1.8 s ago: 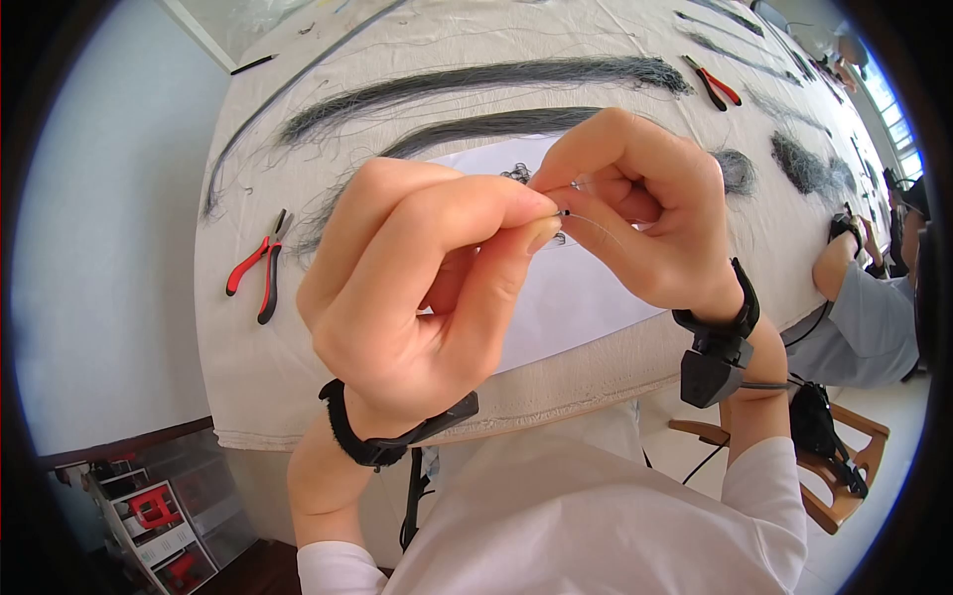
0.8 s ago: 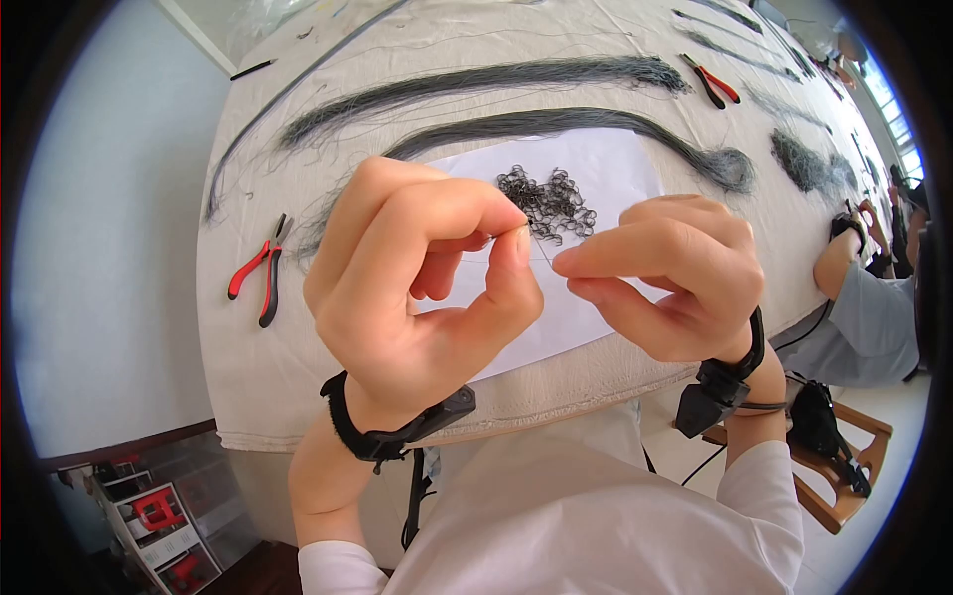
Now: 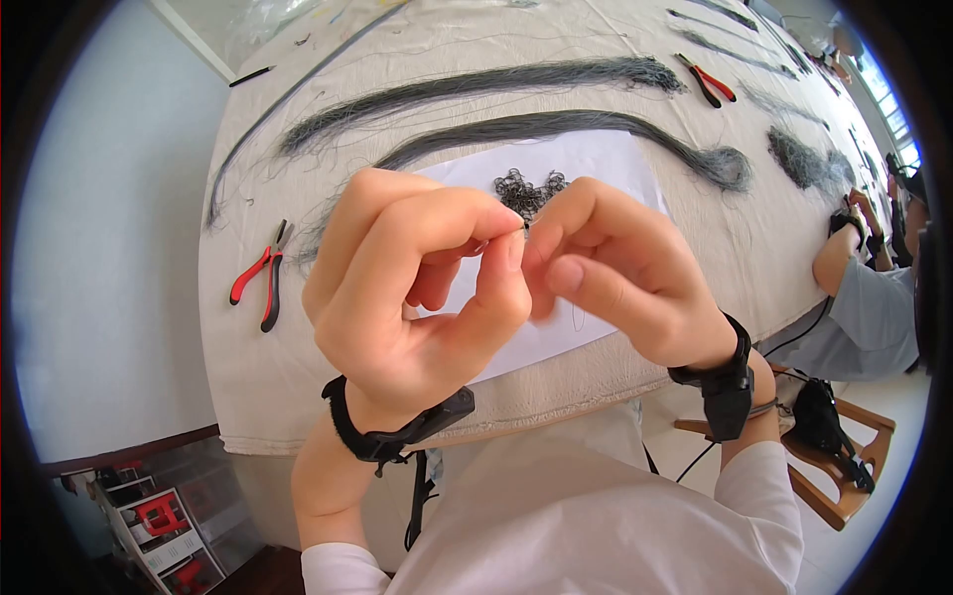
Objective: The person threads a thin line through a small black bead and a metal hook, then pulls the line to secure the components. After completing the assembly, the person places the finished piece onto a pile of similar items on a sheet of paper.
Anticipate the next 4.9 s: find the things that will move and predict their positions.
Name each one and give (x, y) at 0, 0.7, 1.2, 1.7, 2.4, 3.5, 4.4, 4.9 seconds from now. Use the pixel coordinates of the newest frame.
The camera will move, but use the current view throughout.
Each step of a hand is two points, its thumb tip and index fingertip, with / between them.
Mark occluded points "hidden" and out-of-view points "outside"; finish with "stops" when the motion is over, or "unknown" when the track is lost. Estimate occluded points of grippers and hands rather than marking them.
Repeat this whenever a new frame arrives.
small dark metal fishing hook: (523, 226) (530, 224) (530, 218) (538, 228) (551, 244) (561, 259) (567, 274) (560, 260)
thin gray fishing line: (572, 305) (530, 249) (529, 248) (522, 242) (575, 243) (578, 260) (586, 287) (559, 288)
left hand: (485, 241)/(487, 227) (495, 230)/(501, 220) (485, 212)/(495, 206) (496, 237)/(500, 213) (508, 235)/(508, 235) (522, 250)/(518, 241) (534, 266)/(526, 262) (521, 250)/(519, 245)
right hand: (553, 284)/(537, 267) (589, 281)/(548, 263) (598, 311)/(558, 261) (647, 353)/(570, 184) (544, 209)/(543, 206) (559, 225)/(558, 218) (580, 215)/(576, 210) (578, 310)/(582, 324)

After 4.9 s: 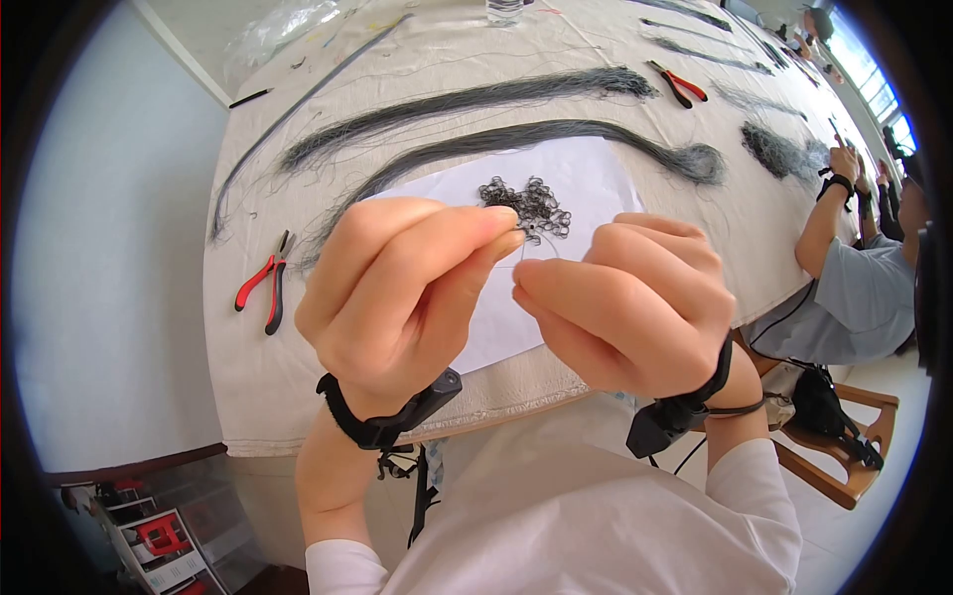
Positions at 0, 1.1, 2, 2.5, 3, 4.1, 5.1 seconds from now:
small dark metal fishing hook: (523, 228) (506, 224) (503, 230) (513, 242) (490, 216) (482, 212) (471, 205)
thin gray fishing line: (524, 251) (507, 253) (503, 252) (527, 288) (529, 238) (544, 259) (516, 262)
left hand: (492, 225)/(487, 214) (484, 220)/(477, 207) (487, 225)/(474, 215) (500, 237)/(490, 227) (477, 212)/(456, 205) (461, 212)/(444, 206) (456, 218)/(448, 224)
right hand: (546, 276)/(544, 277) (543, 285)/(528, 270) (517, 259)/(526, 258) (585, 272)/(552, 204) (511, 241)/(499, 241) (498, 250)/(494, 247) (557, 164)/(522, 141)

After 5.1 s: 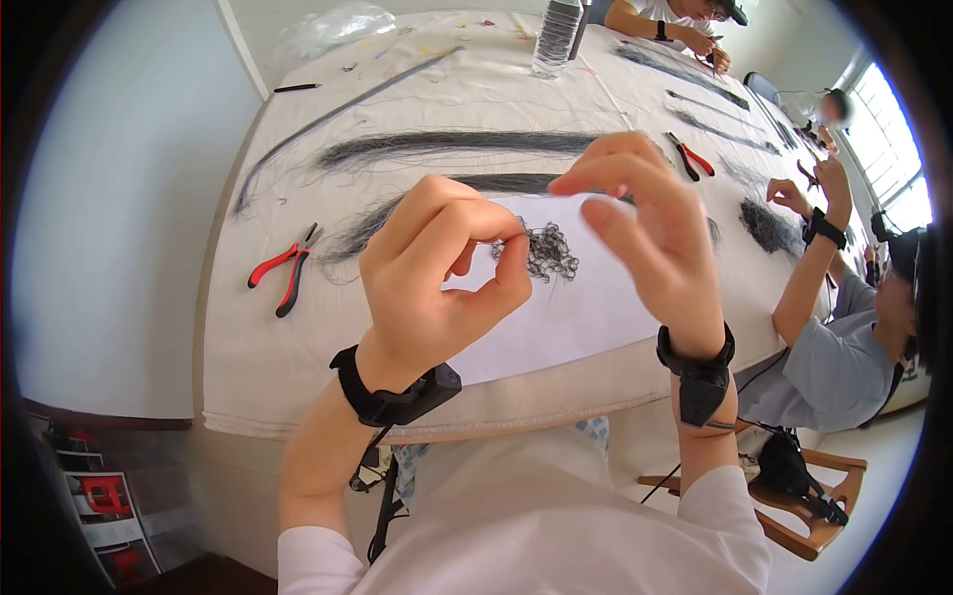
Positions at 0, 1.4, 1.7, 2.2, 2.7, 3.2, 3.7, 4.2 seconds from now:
small dark metal fishing hook: (526, 232) (525, 239) (519, 238) (538, 266) (553, 277) (571, 292) (582, 294) (557, 260)
thin gray fishing line: (552, 283) (618, 228) (620, 236) (553, 268) (587, 265) (615, 266) (627, 266) (612, 265)
left hand: (508, 241)/(509, 242) (501, 243)/(508, 237) (497, 245)/(505, 236) (516, 261)/(530, 251) (532, 272)/(533, 260) (550, 287)/(550, 277) (567, 291)/(557, 278) (531, 250)/(536, 248)
right hand: (597, 213)/(573, 191) (798, 207)/(803, 214) (809, 221)/(812, 219) (587, 273)/(574, 243) (627, 268)/(623, 257) (672, 247)/(673, 237) (693, 233)/(699, 228) (749, 296)/(730, 289)

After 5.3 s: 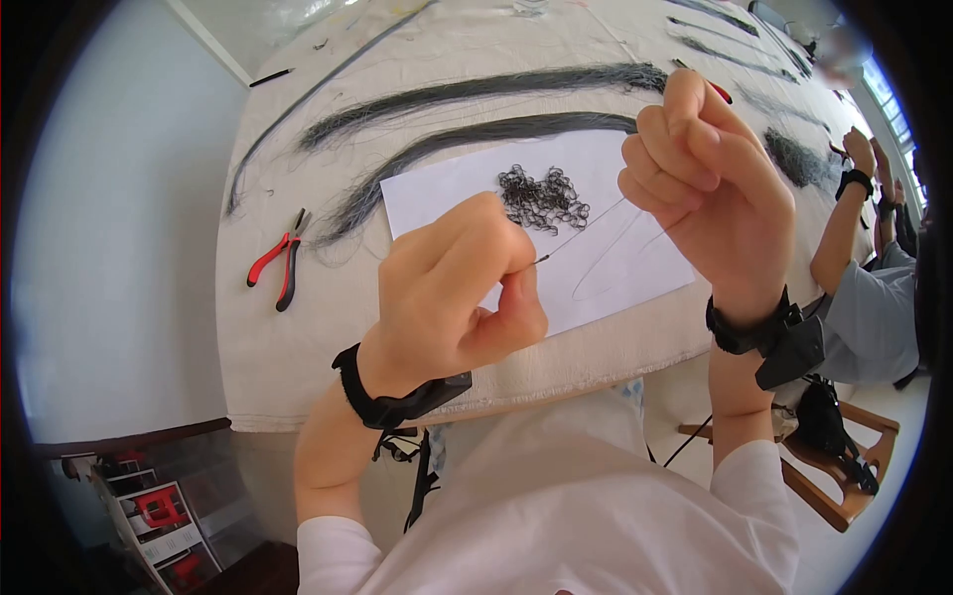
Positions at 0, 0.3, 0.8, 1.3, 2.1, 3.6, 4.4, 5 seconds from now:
small dark metal fishing hook: (539, 260) (512, 241) (498, 230) (498, 238) (503, 216) hidden hidden hidden
thin gray fishing line: (593, 222) (614, 181) (524, 254) (544, 290) (558, 293) (503, 34) (482, 57) (501, 89)
left hand: (494, 262)/(504, 274) (485, 239)/(486, 250) (469, 231)/(485, 243) (464, 225)/(483, 254) (475, 209)/(473, 249) (311, 106)/(310, 122) (316, 124)/(324, 126) (352, 164)/(365, 170)
right hand: (717, 130)/(705, 149) (839, 132)/(773, 79) (544, 186)/(535, 183) (538, 190)/(548, 185) (526, 200)/(521, 186) (670, 64)/(671, 62) (651, 54)/(650, 48) (665, 69)/(659, 65)

